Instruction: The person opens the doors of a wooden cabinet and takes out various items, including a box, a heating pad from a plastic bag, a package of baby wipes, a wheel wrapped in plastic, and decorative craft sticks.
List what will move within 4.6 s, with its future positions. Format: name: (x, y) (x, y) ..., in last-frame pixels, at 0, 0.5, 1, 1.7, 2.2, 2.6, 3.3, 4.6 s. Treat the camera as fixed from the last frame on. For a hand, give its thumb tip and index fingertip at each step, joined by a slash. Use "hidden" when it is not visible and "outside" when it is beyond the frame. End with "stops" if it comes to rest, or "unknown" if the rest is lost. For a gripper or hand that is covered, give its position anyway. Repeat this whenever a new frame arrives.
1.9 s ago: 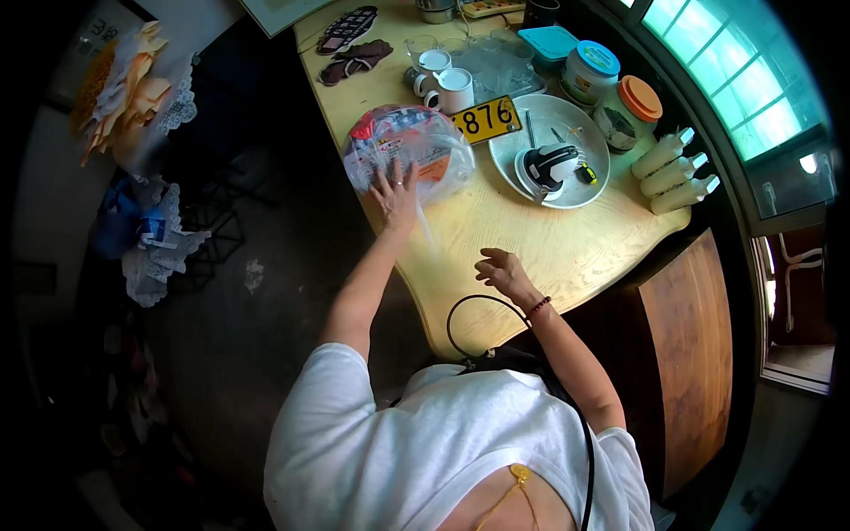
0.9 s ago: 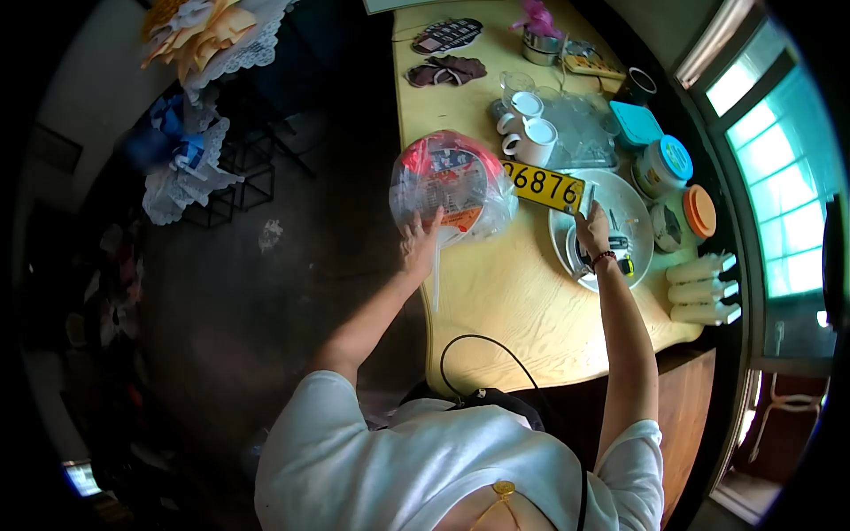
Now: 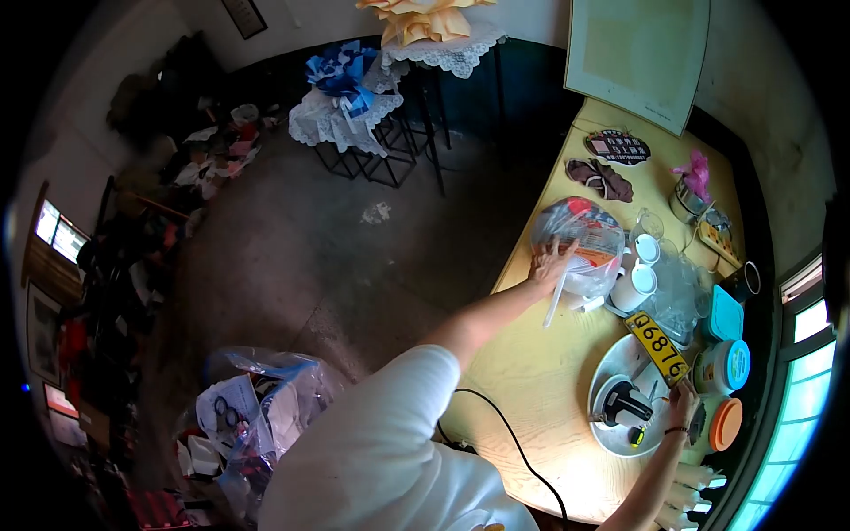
black and white device with round base: (622, 402) (622, 402) (620, 402) (562, 529) outside outside outside hidden
left hand: (560, 263)/(575, 238) (552, 265)/(571, 251) (549, 286)/(571, 271) (577, 384)/(601, 373) (568, 487)/(587, 485) outside outside outside
right hand: (684, 380)/(680, 377) (644, 427)/(671, 408) (630, 425)/(646, 399) outside outside outside outside outside

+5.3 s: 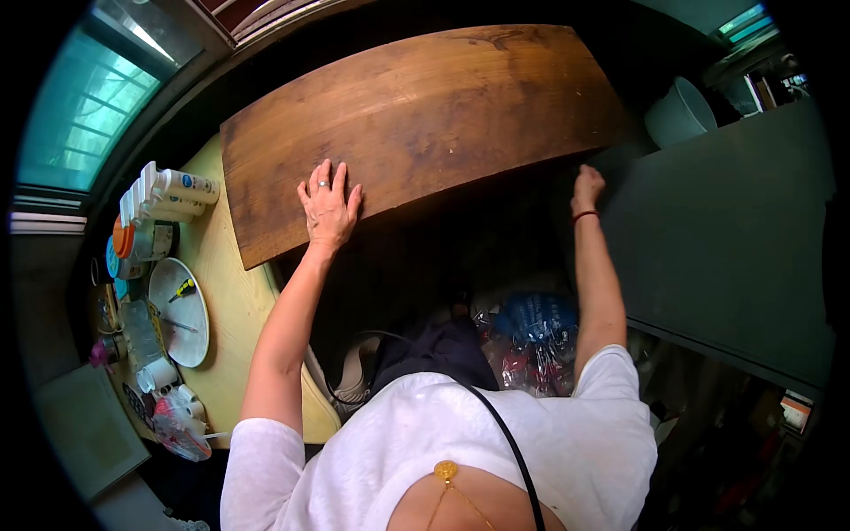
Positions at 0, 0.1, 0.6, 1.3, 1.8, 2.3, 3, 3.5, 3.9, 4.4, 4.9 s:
left hand: (358, 189)/(342, 166) (359, 190)/(343, 166) (370, 205)/(344, 167) (359, 223)/(351, 198) (375, 252)/(357, 209) (349, 283)/(336, 253) (323, 390)/(295, 379) stops
right hand: (583, 164)/(581, 166) (613, 136)/(618, 143) (624, 111)/(625, 128) (649, 188)/(650, 195) (558, 390)/(552, 394) (529, 401)/(532, 398) (738, 323)/(747, 308) (729, 330)/(742, 311) (727, 322)/(742, 304) (438, 258)/(440, 260) (429, 254)/(435, 253)

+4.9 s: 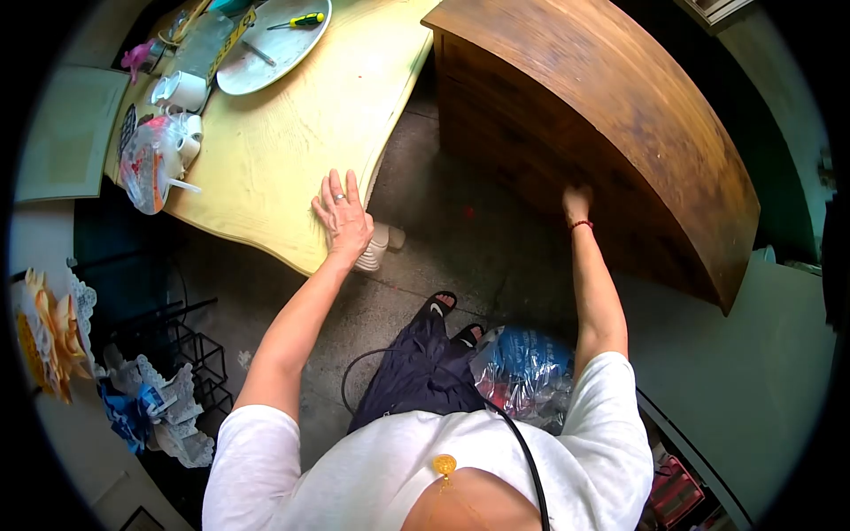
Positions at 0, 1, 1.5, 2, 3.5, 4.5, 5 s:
right wooden cabinet door: hidden hidden hidden hidden (548, 208) (579, 262) (579, 262)
left wooden cabinet door: hidden hidden hidden hidden (481, 160) (481, 160) (450, 170)
right hand: (570, 179)/(570, 184) (435, 28)/(430, 17) (423, 45)/(419, 46) (483, 144)/(471, 131) (509, 177)/(506, 176) (512, 179)/(523, 171) (445, 209)/(457, 200)

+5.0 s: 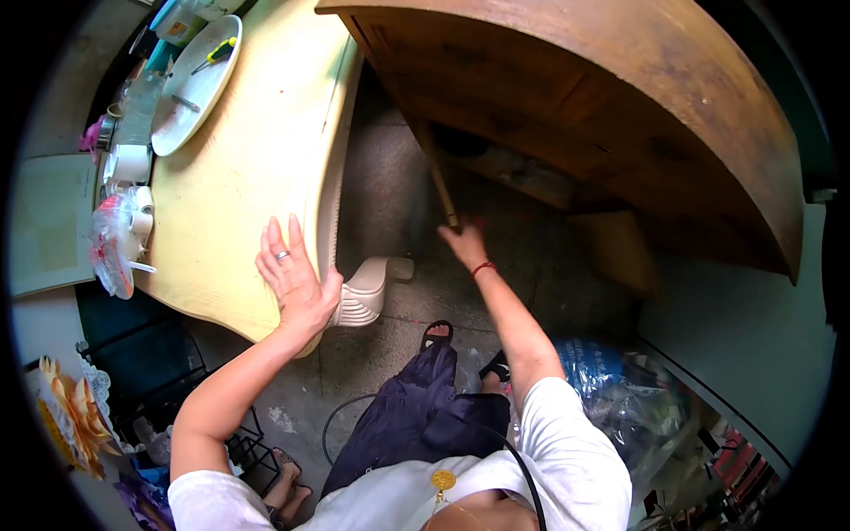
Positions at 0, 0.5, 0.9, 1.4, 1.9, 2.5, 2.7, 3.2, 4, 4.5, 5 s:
left wooden cabinet door: (438, 179) (390, 178) stops
red and silver supplement box: hidden hidden hidden hidden hidden hidden hidden hidden (525, 225) (535, 263) (541, 269)
left hand: (324, 270)/(291, 217) (341, 295)/(338, 247) (386, 423)/(390, 422) outside (395, 385)/(394, 379) (564, 218)/(566, 193) (559, 204)/(558, 178) (577, 170)/(553, 141) (517, 211)/(512, 200) (491, 272)/(502, 250) (502, 279)/(511, 251)
right hand: (441, 229)/(454, 214) (490, 416)/(502, 404) (501, 455)/(500, 453) (545, 511)/(539, 513) (576, 421)/(560, 395) (544, 223)/(571, 190) (534, 220)/(561, 190) (545, 207)/(565, 191) (548, 233)/(542, 227) (579, 244)/(563, 230) (573, 286)/(586, 251)

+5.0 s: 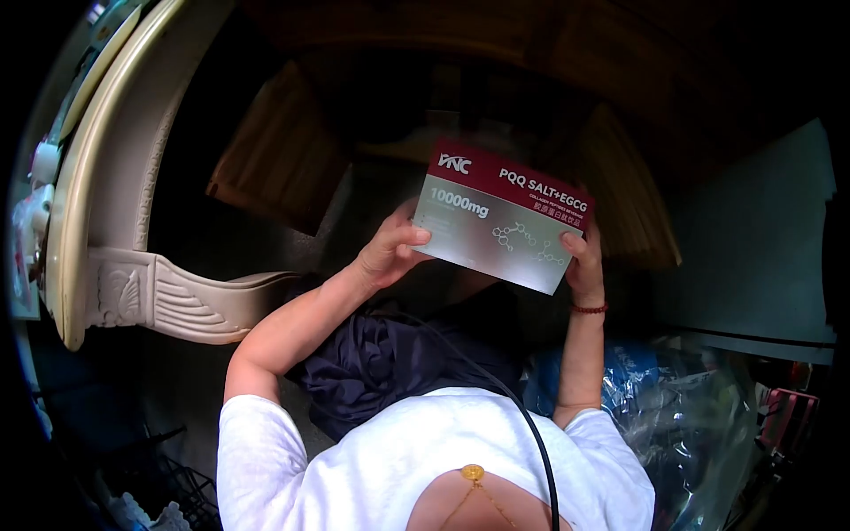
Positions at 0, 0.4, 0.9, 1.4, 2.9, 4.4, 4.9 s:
red and silver supplement box: (502, 216) (508, 227) (510, 229) (490, 224) (516, 268) (494, 228) (484, 211)
left hand: (427, 232)/(445, 198) (437, 246)/(460, 206) (438, 244)/(459, 209) (446, 226)/(440, 181) (472, 246)/(473, 212) (446, 184)/(482, 197) (450, 192)/(467, 189)
right hand: (569, 236)/(574, 187) (573, 248)/(581, 198) (574, 249)/(582, 198) (555, 235)/(529, 225) (570, 293)/(595, 225) (555, 216)/(525, 213) (537, 255)/(543, 224)

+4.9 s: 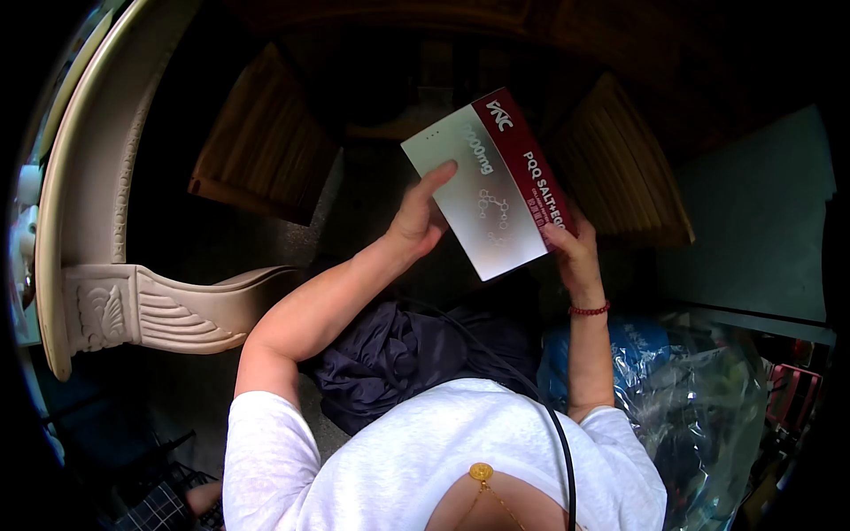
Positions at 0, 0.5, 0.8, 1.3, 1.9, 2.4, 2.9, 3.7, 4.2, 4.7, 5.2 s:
red and silver supplement box: (489, 183) (540, 194) (538, 196) (543, 196) (543, 198) (542, 199) (540, 198) (535, 240) (531, 268) (534, 273) (536, 274)
left hand: (452, 163)/(469, 160) (493, 225)/(504, 202) (496, 228)/(506, 205) (506, 241)/(511, 214) (504, 245)/(512, 218) (506, 244)/(513, 218) (503, 244)/(511, 217) (479, 194)/(469, 158) (505, 275)/(514, 234) (489, 292)/(507, 250) (489, 295)/(523, 254)
right hand: (551, 227)/(551, 194) (616, 206)/(600, 180) (616, 205)/(597, 183) (618, 189)/(597, 177) (615, 193)/(601, 169) (614, 194)/(599, 171) (611, 193)/(598, 170) (584, 245)/(592, 213) (574, 264)/(567, 247) (567, 271)/(563, 255) (569, 270)/(570, 258)

